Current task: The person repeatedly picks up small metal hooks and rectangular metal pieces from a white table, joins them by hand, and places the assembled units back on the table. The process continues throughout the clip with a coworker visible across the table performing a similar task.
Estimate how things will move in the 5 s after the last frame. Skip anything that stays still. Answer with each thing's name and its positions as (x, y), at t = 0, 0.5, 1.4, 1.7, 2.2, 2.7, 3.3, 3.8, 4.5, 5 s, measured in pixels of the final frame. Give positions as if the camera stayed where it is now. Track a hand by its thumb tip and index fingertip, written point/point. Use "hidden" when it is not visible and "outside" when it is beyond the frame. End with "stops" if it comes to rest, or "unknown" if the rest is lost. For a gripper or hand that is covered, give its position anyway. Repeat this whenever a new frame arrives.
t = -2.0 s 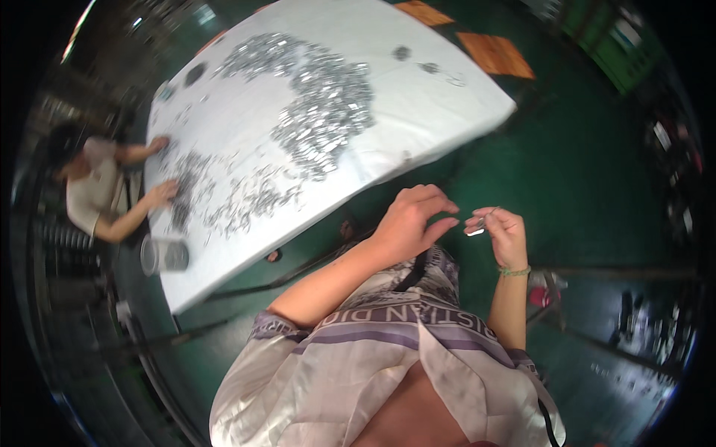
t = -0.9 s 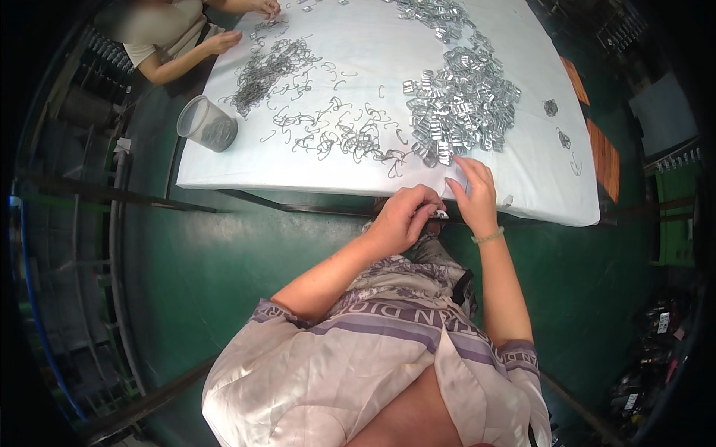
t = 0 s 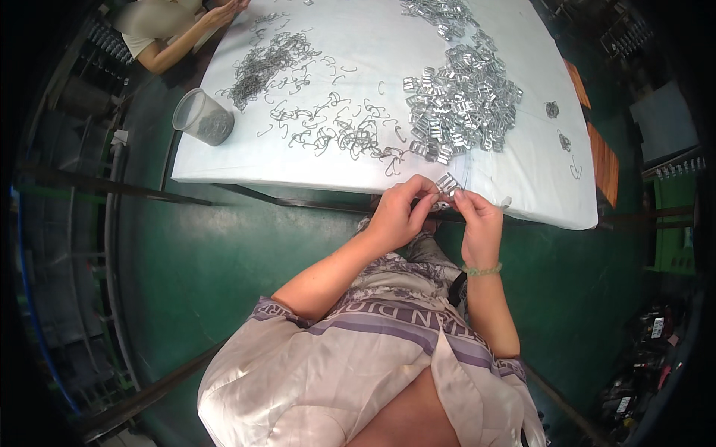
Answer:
chain of linked metal pieces: (440, 205) (439, 210) (437, 224) (444, 228) (443, 229) (439, 225) (442, 224) (446, 224) (443, 219) (438, 219)
slotted rectangular metal piece: (447, 184) (448, 190) (455, 217) (455, 220) (453, 221) (447, 216) (450, 211) (453, 213) (446, 217) hidden
small wire hook: hidden hidden hidden hidden hidden (369, 125) (408, 147) (446, 207) hidden hidden
left hand: (431, 197)/(431, 195) (434, 201)/(433, 198) (386, 168)/(387, 165) (368, 131)/(373, 128) (369, 123)/(365, 120) (371, 128)/(370, 125) (400, 152)/(403, 139) (441, 209)/(438, 203) (441, 213)/(441, 209) (432, 214)/(432, 212)
right hand: (457, 193)/(451, 189) (455, 204)/(453, 202) (462, 221)/(459, 215) (464, 225)/(460, 218) (461, 226)/(457, 221) (457, 221)/(452, 218) (458, 218)/(453, 213) (458, 219)/(455, 216) (454, 218)/(455, 213) (454, 175)/(455, 166)

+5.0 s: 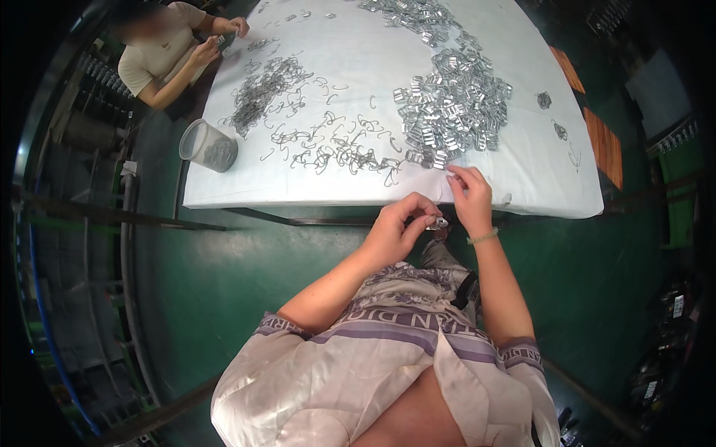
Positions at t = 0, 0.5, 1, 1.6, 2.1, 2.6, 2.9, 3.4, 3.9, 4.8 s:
slotted rectangular metal piece: (441, 161) (441, 157) (449, 163) (448, 199) (448, 206) (449, 213) (448, 219) (446, 220) (442, 216) (437, 221)
small wire hook: hidden hidden hidden hidden hidden hidden hidden (395, 134) (435, 190) (436, 213)
left hand: (430, 219)/(430, 217) (427, 220)/(426, 216) (426, 217)/(424, 212) (438, 214)/(435, 208) (439, 220)/(436, 216) (384, 149)/(388, 144) (392, 149)/(390, 147) (391, 143)/(390, 143) (424, 199)/(425, 195) (426, 213)/(429, 211)
right hand: (451, 179)/(452, 170) (441, 167)/(444, 153) (444, 163)/(451, 160) (455, 212)/(456, 211) (454, 212)/(456, 208) (458, 220)/(459, 215) (458, 225)/(458, 221) (455, 225)/(456, 222) (450, 225)/(451, 223) (446, 227)/(445, 221)

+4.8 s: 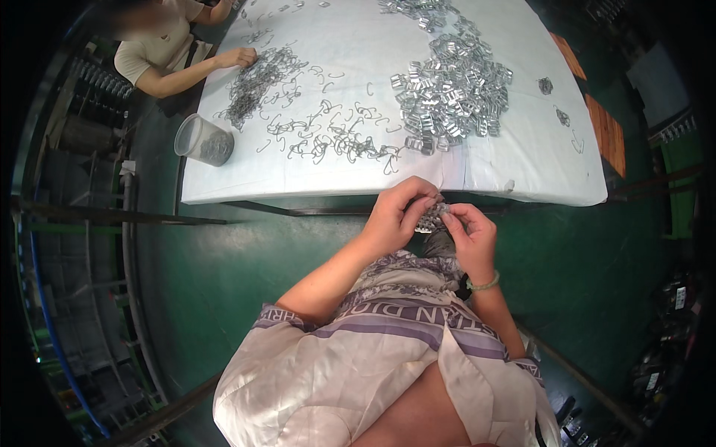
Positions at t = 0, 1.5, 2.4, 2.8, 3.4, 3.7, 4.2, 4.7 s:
chain of linked metal pieces: (432, 218) (435, 203) (443, 200) (446, 222) (445, 208) (439, 216) (444, 208) (438, 205)
slotted rectangular metal piece: hidden (441, 182) (457, 199) (460, 203) (457, 202) (447, 201) (449, 200) (443, 204)
small wire hook: hidden hidden hidden hidden (336, 104) (397, 152) (447, 191) hidden
left hand: (427, 201)/(430, 199) (428, 195)/(426, 191) (340, 134)/(342, 134) (323, 107)/(320, 108) (332, 110)/(331, 112) (390, 148)/(393, 148) (435, 198)/(435, 192) (434, 199)/(434, 194)
right hand: (448, 214)/(447, 209) (453, 191)/(447, 188) (466, 205)/(466, 198) (472, 210)/(473, 203) (467, 208)/(467, 205) (461, 206)/(461, 201) (458, 207)/(459, 202) (451, 208)/(451, 204)

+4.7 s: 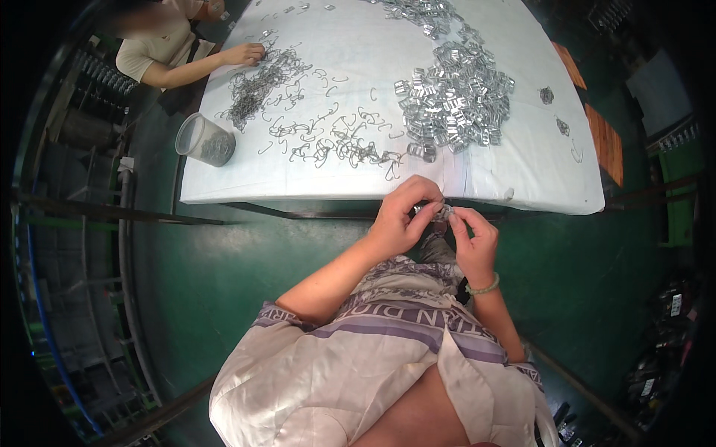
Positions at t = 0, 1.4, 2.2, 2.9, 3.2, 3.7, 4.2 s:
chain of linked metal pieces: (440, 212) (445, 214) (436, 225) (452, 222) (454, 225) (448, 218) (446, 220)
slotted rectangular metal piece: hidden (457, 177) (452, 192) (469, 205) (472, 207) (462, 206) (463, 211)
left hand: (436, 206)/(436, 201) (438, 206)/(436, 203) (438, 211)/(437, 206) (298, 127)/(300, 127) (301, 127)/(299, 126) (377, 159)/(377, 158) (328, 165)/(323, 164)
right hand: (453, 215)/(452, 212) (469, 182)/(469, 178) (456, 197)/(458, 188) (478, 212)/(480, 203) (481, 214)/(482, 206) (471, 214)/(474, 207) (470, 217)/(473, 211)

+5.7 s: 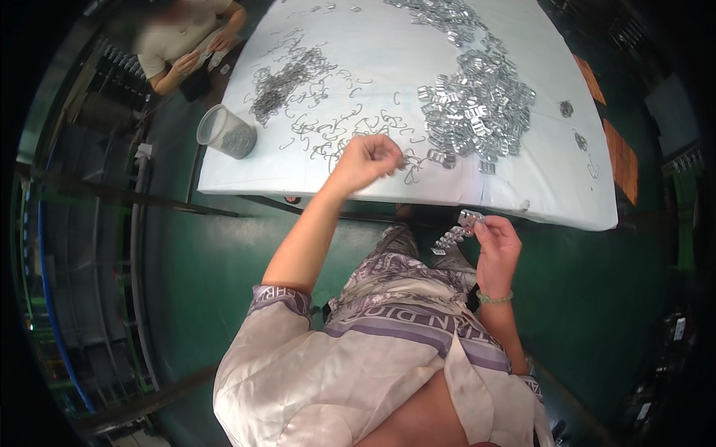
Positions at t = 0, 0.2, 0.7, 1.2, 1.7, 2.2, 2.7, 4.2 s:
chain of linked metal pieces: (456, 232) (456, 225) (458, 230) (458, 221) (456, 225) (448, 223) (441, 230) (455, 228)
slotted rectangular metal piece: (487, 168) (487, 168) (487, 168) (487, 168) (493, 167) (473, 211) (468, 224) (467, 224)
small wire hook: (406, 162) (454, 198) (462, 210) hidden hidden hidden hidden hidden
left hand: (399, 161)/(398, 160) (445, 208)/(443, 203) (455, 215)/(453, 211) (455, 216)/(455, 212) (451, 223)/(450, 219) (447, 219)/(445, 214) (444, 228)/(445, 222) (372, 156)/(366, 158)
right hand: (477, 226)/(480, 220) (471, 224)/(474, 219) (471, 224)/(474, 220) (468, 225)/(469, 218) (482, 169)/(496, 162) (466, 221)/(467, 197) (464, 239)/(466, 202) (473, 232)/(479, 217)

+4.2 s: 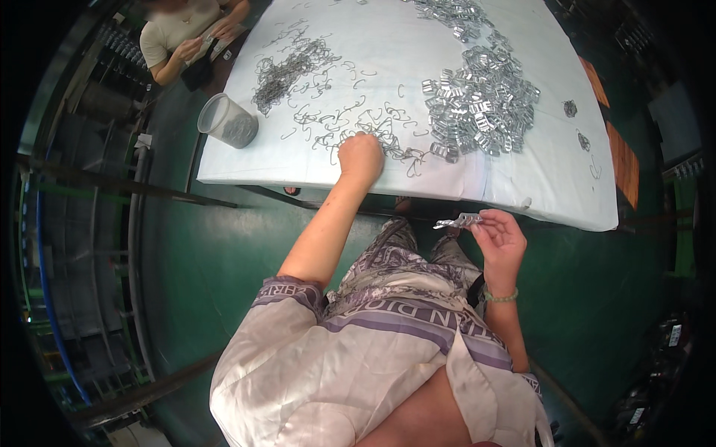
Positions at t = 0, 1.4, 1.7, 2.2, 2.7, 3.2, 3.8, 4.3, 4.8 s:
slotted rectangular metal piece: hidden hidden hidden (456, 150) (462, 151) (465, 197) (463, 199) (467, 202) (467, 212)
left hand: (375, 148)/(368, 149) (449, 212)/(453, 207) (443, 213)/(447, 208) (441, 218)/(445, 214) (438, 213)/(439, 210) (445, 205)/(445, 201) (448, 211)/(443, 205) (453, 217)/(448, 214) (447, 216)/(446, 211)
right hand: (475, 227)/(482, 212) (465, 225)/(474, 209) (471, 215)/(476, 200) (451, 149)/(459, 143) (457, 153)/(464, 141) (468, 197)/(459, 177) (465, 213)/(467, 173) (473, 212)/(485, 180) (475, 218)/(488, 187)

